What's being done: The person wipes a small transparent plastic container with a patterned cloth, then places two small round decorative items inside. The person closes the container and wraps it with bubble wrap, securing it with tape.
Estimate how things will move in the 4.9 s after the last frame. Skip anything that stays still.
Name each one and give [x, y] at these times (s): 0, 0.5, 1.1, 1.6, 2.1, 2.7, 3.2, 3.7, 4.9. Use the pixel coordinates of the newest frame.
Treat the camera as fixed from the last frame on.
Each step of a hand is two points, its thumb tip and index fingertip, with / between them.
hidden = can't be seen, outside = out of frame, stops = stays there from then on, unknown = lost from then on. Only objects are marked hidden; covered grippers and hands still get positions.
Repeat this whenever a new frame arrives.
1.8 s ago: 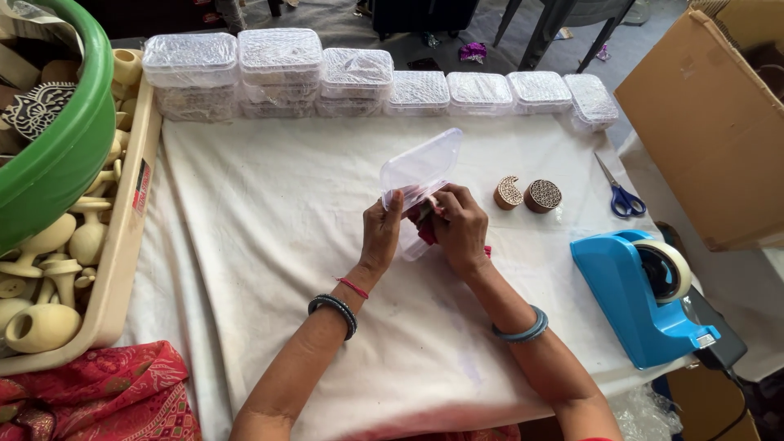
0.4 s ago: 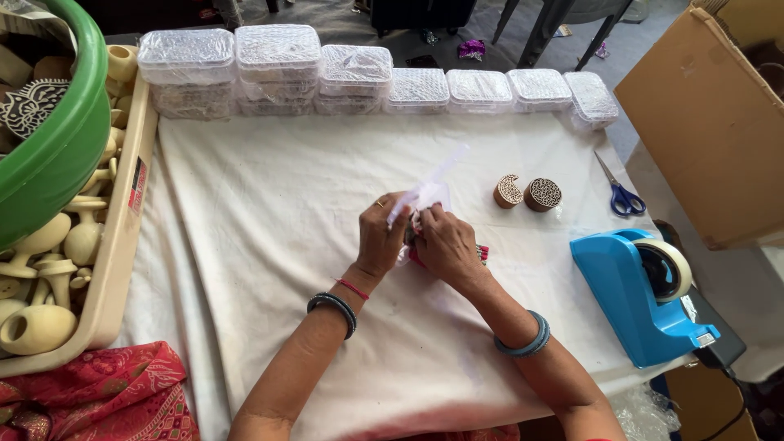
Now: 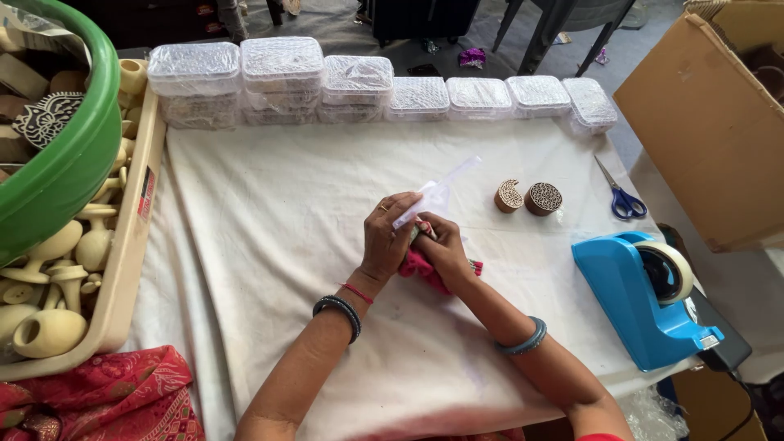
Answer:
small clear plastic container with hinged lid: [429, 203] [431, 203] [425, 195] [426, 188] [434, 191] [429, 194] [433, 207] [443, 204] [430, 192]
red and green patterned cloth: [424, 260] [438, 266] [435, 257] [426, 243] [430, 253] [428, 266] [451, 268] [447, 262] [426, 247]
left hand: [412, 208]/[415, 192] [417, 206]/[419, 195] [406, 195]/[411, 191] [406, 192]/[408, 197] [414, 201]/[418, 189] [402, 193]/[410, 186] [415, 203]/[421, 196] [424, 213]/[433, 194] [414, 202]/[415, 182]
right hand: [413, 237]/[403, 224] [424, 230]/[423, 233] [423, 235]/[421, 216] [420, 226]/[426, 183] [419, 226]/[434, 214] [407, 246]/[396, 228] [429, 238]/[433, 237] [433, 223]/[437, 219] [418, 225]/[422, 206]

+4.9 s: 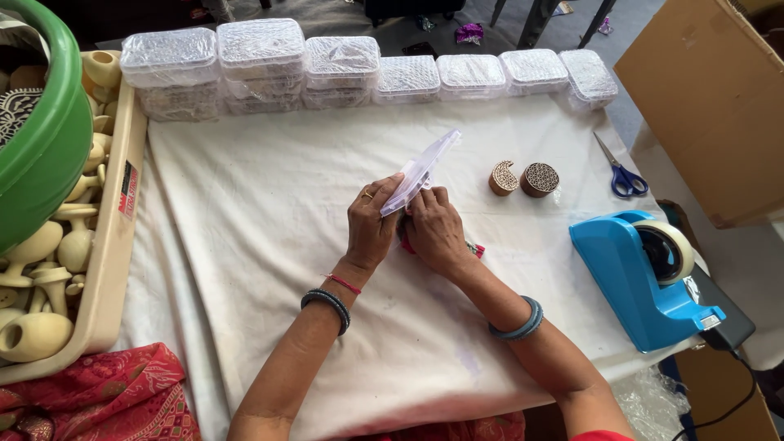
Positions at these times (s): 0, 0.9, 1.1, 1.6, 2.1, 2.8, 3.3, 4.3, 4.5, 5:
small clear plastic container with hinged lid: [416, 184] [378, 185] [365, 182] [370, 189] [431, 216] [385, 179] [398, 199] [421, 203] [420, 201] [428, 197]
red and green patterned cloth: [416, 240] [467, 315] [516, 299] [424, 295] [454, 254] [447, 291] [523, 294] [523, 294] [507, 287] [529, 292]
left hand: [401, 195]/[401, 174] [361, 177]/[375, 168] [327, 175]/[356, 165] [334, 184]/[366, 176] [401, 190]/[427, 195] [351, 177]/[374, 170] [368, 177]/[384, 194] [420, 221]/[398, 191] [421, 221]/[400, 193] [422, 220]/[402, 199]
right hand: [408, 217]/[412, 198] [468, 266]/[446, 250] [505, 237]/[499, 215] [439, 238]/[437, 207] [459, 204]/[442, 199] [431, 260]/[425, 262] [516, 227]/[506, 191] [458, 223]/[459, 204] [494, 235]/[499, 203] [551, 271]/[558, 253]

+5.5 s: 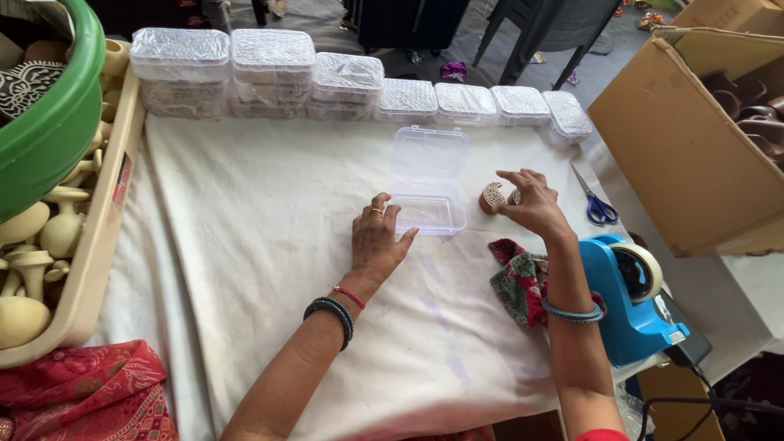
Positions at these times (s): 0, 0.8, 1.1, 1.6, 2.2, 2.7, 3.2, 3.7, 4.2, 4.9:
paisley-shaped carved wooden block: [492, 197] [455, 191] [431, 201] [412, 204] stops
round carved wooden block: [518, 197] [518, 197] [518, 197] [518, 197] [519, 193] [523, 198] [508, 214] [474, 237] [446, 206] [444, 204]
right hand: [495, 204]/[501, 173] [449, 210]/[459, 173] [429, 216]/[435, 186] [412, 218]/[417, 188] [502, 191]/[500, 182] [512, 210]/[532, 183] [501, 214]/[512, 197] [477, 243]/[468, 223] [433, 220]/[444, 192] [457, 198]/[460, 194]

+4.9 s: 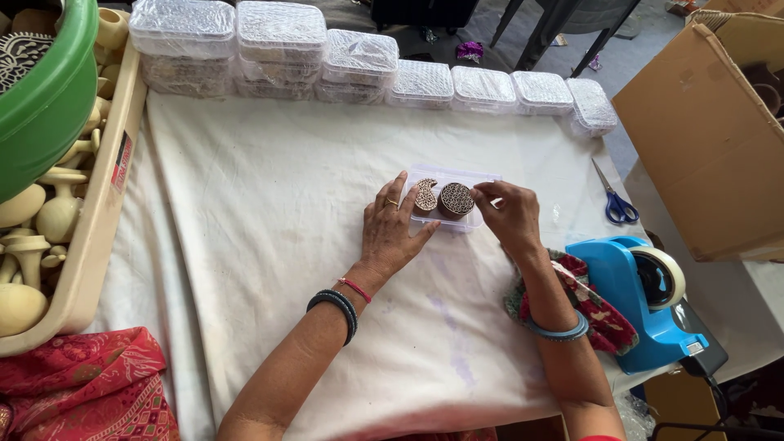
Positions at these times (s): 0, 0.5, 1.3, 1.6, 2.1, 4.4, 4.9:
left hand: [437, 227]/[415, 189] [426, 215]/[407, 172] [410, 205]/[420, 201] [424, 226]/[420, 203] [422, 225]/[422, 201] unknown
right hand: [469, 191]/[472, 187] [493, 191]/[491, 167] [486, 226]/[461, 202] [483, 211]/[469, 185] [468, 188]/[470, 173] [462, 192]/[464, 175] [463, 187]/[464, 170]

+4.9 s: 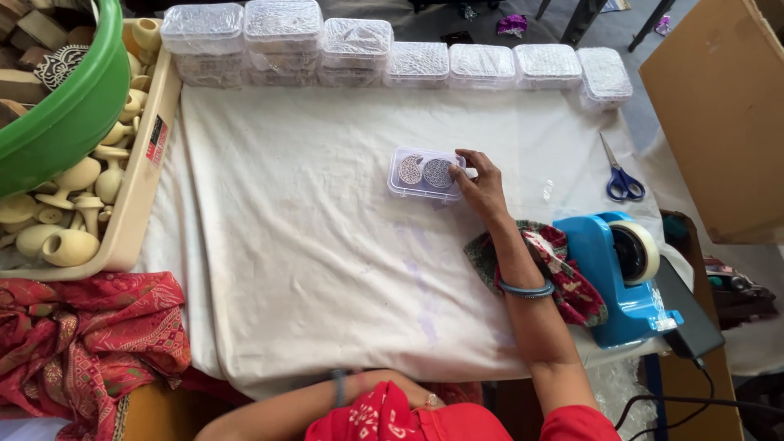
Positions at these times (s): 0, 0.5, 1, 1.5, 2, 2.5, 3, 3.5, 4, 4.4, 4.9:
small clear plastic container with hinged lid: [426, 175] [429, 175] [424, 175] [435, 171] [433, 164] [434, 166] [434, 166] stops
clear plastic wrap sheet: hidden hidden hidden hidden hidden hidden hidden hidden [718, 417] outside outside
right hand: [452, 165]/[456, 149] [453, 164]/[457, 148] [451, 168]/[456, 151] [466, 158]/[480, 144] [448, 190]/[457, 166] [535, 435]/[530, 429] [585, 395]/[611, 389] [603, 403]/[650, 401] [732, 424]/[728, 430] outside outside

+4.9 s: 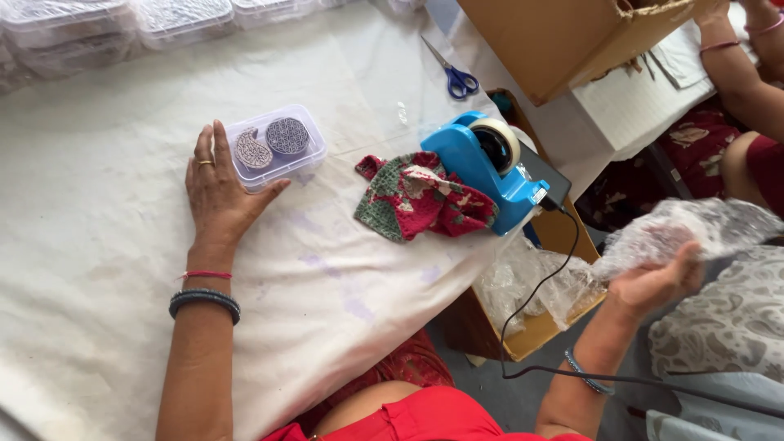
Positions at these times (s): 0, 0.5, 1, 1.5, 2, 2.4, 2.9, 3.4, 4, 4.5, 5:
clear plastic wrap sheet: [680, 235] [555, 210] [534, 236] [487, 233] [334, 218] [296, 181] [286, 196] [298, 182] [314, 185] [314, 220] [314, 204]
left hand: [291, 184]/[216, 120] [506, 261]/[550, 197] [497, 218]/[522, 196] [442, 215]/[461, 198] [302, 192]/[295, 157] [257, 160]/[242, 131] [257, 170]/[236, 140] [229, 173]/[223, 159] [184, 145]/[143, 117] [313, 160]/[298, 128] [291, 141]/[290, 142]
right hand: [694, 243]/[697, 237] [537, 225]/[537, 211] [532, 273]/[559, 236] [574, 262]/[580, 256] [502, 302]/[510, 288] [431, 362]/[430, 353] [289, 185]/[289, 135] [342, 111]/[338, 114] [344, 120]/[340, 116] [324, 139]/[321, 130] [331, 128]/[331, 121]

